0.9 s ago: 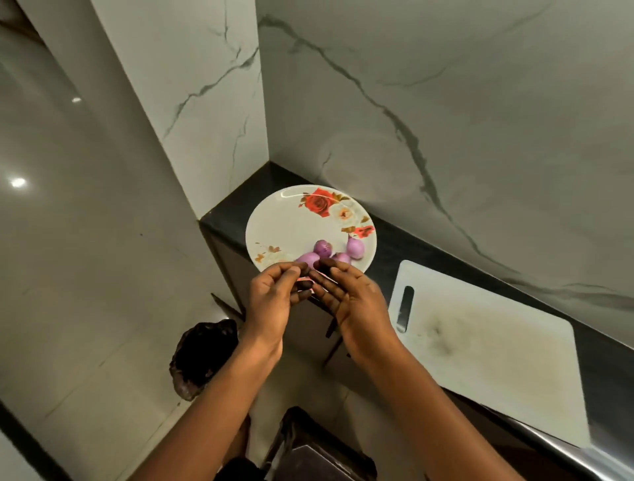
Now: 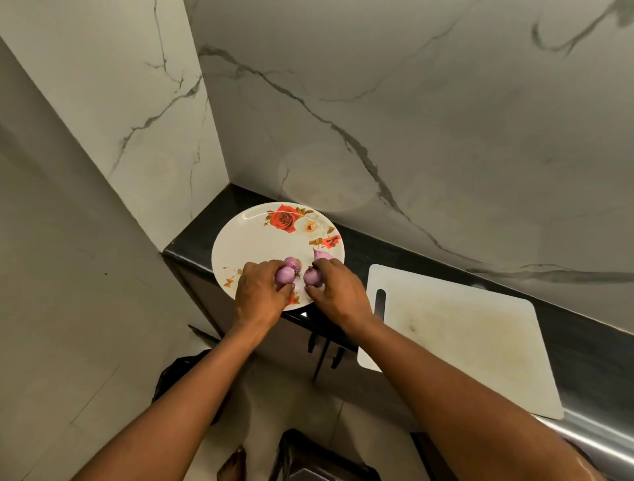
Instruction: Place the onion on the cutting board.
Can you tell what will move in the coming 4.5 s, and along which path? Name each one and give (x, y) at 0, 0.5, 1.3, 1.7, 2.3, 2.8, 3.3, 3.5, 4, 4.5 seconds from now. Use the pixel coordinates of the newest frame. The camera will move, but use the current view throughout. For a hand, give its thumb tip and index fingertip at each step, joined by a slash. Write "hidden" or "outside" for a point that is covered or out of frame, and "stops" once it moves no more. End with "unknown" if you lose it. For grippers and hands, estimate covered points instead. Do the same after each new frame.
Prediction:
elongated pink peeled onion: (285, 276) (395, 289) (415, 308) (418, 308) (415, 310) (415, 310) (415, 310) (415, 310) hidden hidden
round purple peeled onion: (313, 277) (422, 290) (440, 318) (442, 319) (439, 320) (439, 320) (439, 320) (439, 320) hidden hidden
dark purple peeled onion: (292, 265) (292, 265) (292, 265) (292, 265) (292, 265) (293, 267) (361, 259) (424, 279) (470, 322) (467, 325)
pale pink peeled onion: (323, 257) (323, 257) (323, 257) (323, 257) (323, 257) (322, 256) (392, 253) (456, 271) (491, 325) (487, 332)
left hand: (293, 283)/(284, 266) (406, 298)/(399, 283) (427, 313)/(415, 305) (423, 307)/(398, 289) (303, 264)/(291, 249) (299, 273)/(294, 256) (372, 266)/(363, 247) (435, 286)/(428, 269) (485, 326)/(467, 316) (480, 328)/(463, 320)
right hand: (307, 284)/(312, 270) (413, 295)/(424, 282) (434, 322)/(446, 304) (438, 319)/(454, 299) (327, 261)/(331, 240) (318, 254)/(317, 250) (388, 260)/(396, 243) (457, 277)/(466, 260) (490, 328)/(500, 312) (490, 331)/(493, 321)

